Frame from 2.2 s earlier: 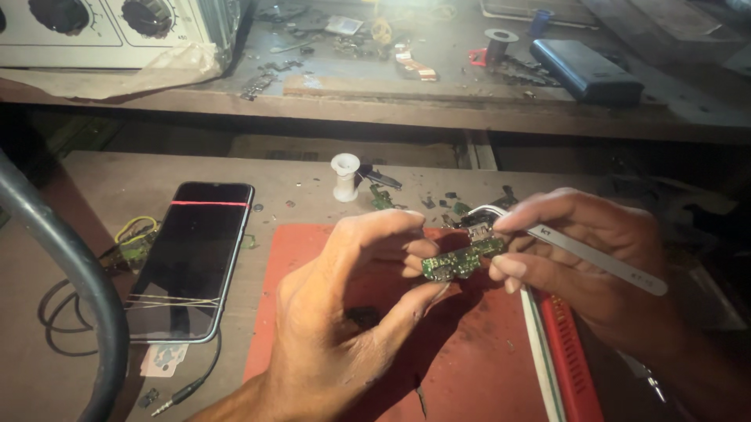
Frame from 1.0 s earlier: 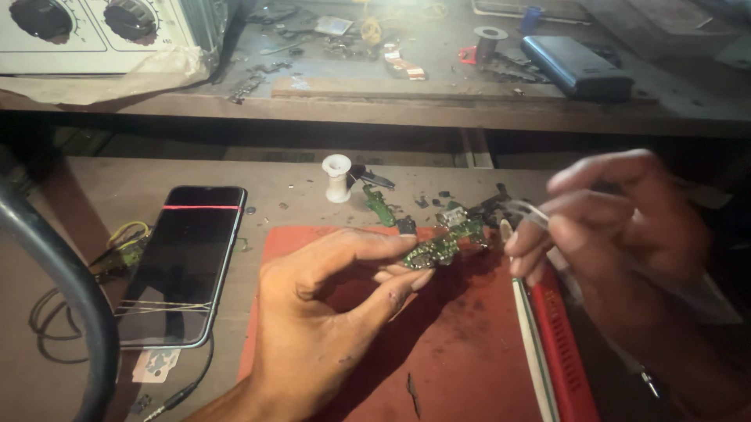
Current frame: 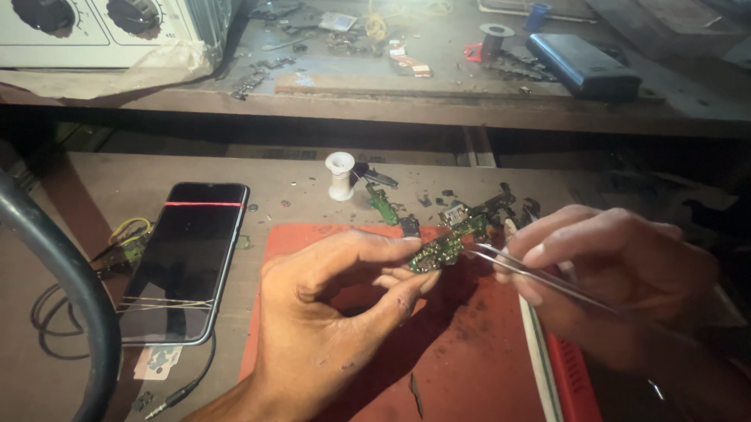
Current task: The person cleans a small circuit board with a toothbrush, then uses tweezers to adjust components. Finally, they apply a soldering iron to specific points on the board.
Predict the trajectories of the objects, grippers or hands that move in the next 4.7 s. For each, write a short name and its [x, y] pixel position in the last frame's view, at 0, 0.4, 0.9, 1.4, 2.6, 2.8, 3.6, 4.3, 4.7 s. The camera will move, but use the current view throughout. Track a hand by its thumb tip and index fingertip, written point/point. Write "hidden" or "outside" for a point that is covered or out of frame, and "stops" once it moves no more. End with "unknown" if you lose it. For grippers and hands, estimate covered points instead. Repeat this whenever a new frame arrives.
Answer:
small green circuit board with metal port: [447, 245] [446, 247] [444, 250] [444, 252] [449, 255] [450, 252] [454, 254] [462, 267] [462, 269]
curved metal tweezers: [569, 290] [564, 302] [568, 302] [579, 287] [575, 278] [584, 275] [591, 265] stops
left hand: [415, 287]/[416, 247] [423, 287]/[417, 252] [414, 290]/[414, 255] [417, 294]/[417, 261] [414, 290]/[416, 261] [413, 289]/[416, 256] [412, 290]/[417, 258] [421, 299]/[426, 264] [416, 297]/[423, 264]
right hand: [515, 288]/[514, 248] [538, 310]/[533, 282] [529, 309]/[527, 277] [522, 274]/[524, 242] [538, 264]/[555, 248] [543, 260]/[562, 245] [550, 254]/[573, 229] [505, 278]/[529, 233] [506, 276]/[532, 236]

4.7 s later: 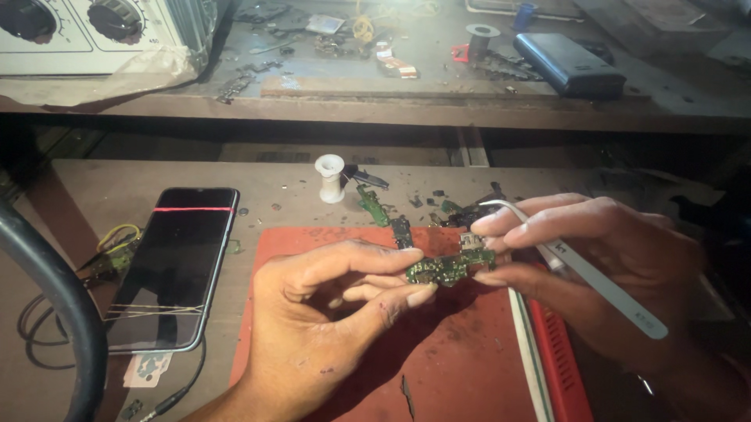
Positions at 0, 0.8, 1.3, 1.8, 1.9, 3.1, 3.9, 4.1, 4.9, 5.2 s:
small green circuit board with metal port: [451, 266] [451, 268] [452, 268] [444, 258] [443, 257] [447, 264] [446, 262] [446, 263] [408, 219] [412, 244]
curved metal tweezers: [577, 264] [579, 270] [579, 276] [579, 239] [600, 246] [546, 327] [554, 314] [555, 312] [613, 254] [614, 244]
left hand: [405, 294]/[412, 262] [405, 294]/[411, 261] [402, 292]/[411, 263] [400, 290]/[407, 260] [402, 291]/[406, 260] [412, 302]/[415, 274] [412, 301]/[413, 272] [411, 300]/[414, 270] [378, 249]/[378, 213] [377, 277]/[383, 249]
right hand: [494, 273]/[519, 231] [497, 275]/[519, 238] [498, 274]/[519, 243] [512, 259]/[529, 203] [538, 247]/[536, 209] [523, 334]/[516, 298] [510, 311]/[501, 286] [509, 313]/[510, 280] [572, 217]/[575, 201] [567, 206]/[565, 191]

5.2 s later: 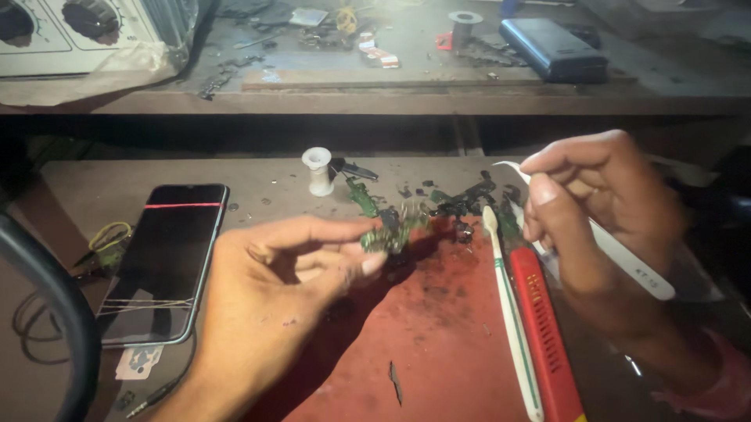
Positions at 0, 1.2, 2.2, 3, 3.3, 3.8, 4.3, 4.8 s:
small green circuit board with metal port: [393, 234] [391, 265] stops
curved metal tweezers: [590, 226] [617, 213] [601, 222] [590, 220] [591, 223] [587, 223] [581, 223] [561, 235]
narrow black circuit board: [388, 230] [388, 230] [388, 230] [400, 235] [400, 236] [397, 231] [399, 215] [404, 224]
left hand: [357, 268]/[363, 240] [387, 307]/[382, 259] [369, 257]/[397, 203] [368, 235]/[390, 194] [358, 241]/[380, 205] [369, 243]/[383, 213] [356, 236]/[380, 208] [375, 243]/[396, 225]
right hand: [543, 190]/[541, 175] [560, 176]/[564, 161] [550, 190]/[548, 171] [533, 189]/[537, 174] [534, 192]/[533, 174] [533, 199]/[528, 179] [525, 195]/[525, 183] [502, 211]/[501, 200]

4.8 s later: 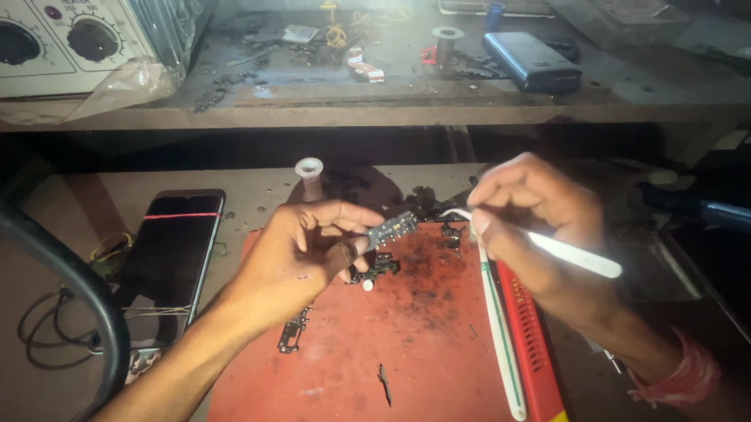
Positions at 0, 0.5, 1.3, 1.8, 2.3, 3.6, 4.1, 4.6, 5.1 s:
curved metal tweezers: [534, 238] [537, 240] [527, 265] [534, 279] [512, 287] [483, 233] [478, 254] stops
narrow black circuit board: [390, 231] [399, 248] [393, 272] [395, 267] [393, 272] [378, 261] [386, 278] [393, 282] [393, 283]
left hand: [361, 250]/[382, 232] [368, 262]/[385, 246] [365, 277]/[383, 276] [366, 284]/[385, 271] [373, 302]/[400, 259] [365, 294]/[388, 229] [375, 307]/[393, 265] [379, 314]/[396, 286] [379, 312]/[397, 282]
right hand: [479, 217]/[477, 206] [476, 217]/[474, 205] [462, 244]/[459, 230] [482, 269]/[481, 259] [479, 287]/[478, 259] [477, 243]/[463, 220] [466, 266]/[468, 245] stops

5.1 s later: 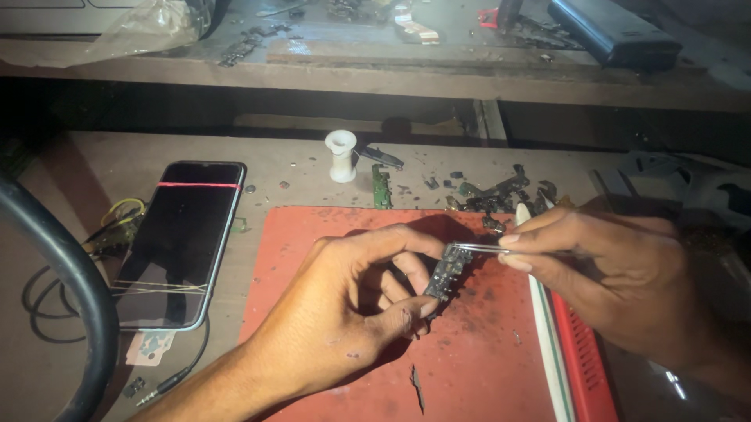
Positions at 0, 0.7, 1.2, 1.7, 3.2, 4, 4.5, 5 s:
curved metal tweezers: [537, 252] [534, 252] [541, 248] [539, 253] [538, 262] [541, 249] [532, 267] [529, 264]
right hand: [521, 263]/[523, 243] [524, 255]/[511, 246] [535, 262]/[524, 243] [521, 264]/[518, 246] [524, 264]/[523, 253] [536, 265]/[527, 254] [515, 280]/[512, 264] [507, 280]/[507, 264]

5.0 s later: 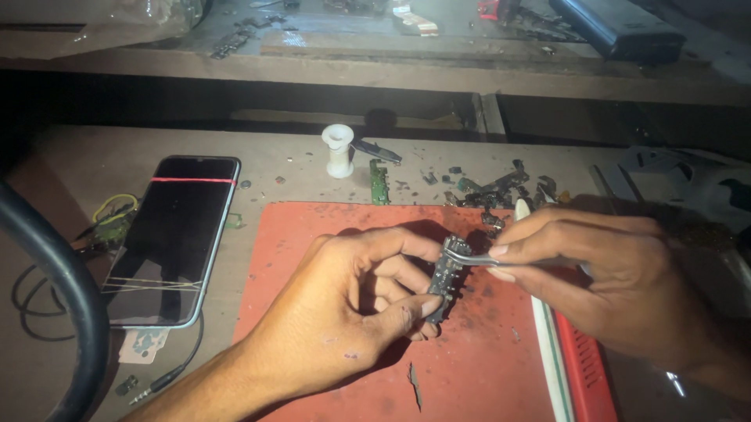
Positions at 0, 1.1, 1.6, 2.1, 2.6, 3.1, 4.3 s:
curved metal tweezers: [528, 261] [526, 266] [522, 266] [519, 267] [517, 273] [520, 261] [517, 270]
left hand: [417, 305]/[449, 280] [411, 305]/[442, 284] [416, 296]/[439, 279] [417, 297]/[439, 285] [420, 300]/[440, 298] [414, 305]/[444, 272] [428, 293]/[441, 281]
right hand: [506, 277]/[505, 261] [496, 279]/[480, 255] [500, 275]/[487, 247] [499, 278]/[489, 252] [498, 278]/[496, 268] [497, 271]/[483, 242] [495, 282]/[472, 252]

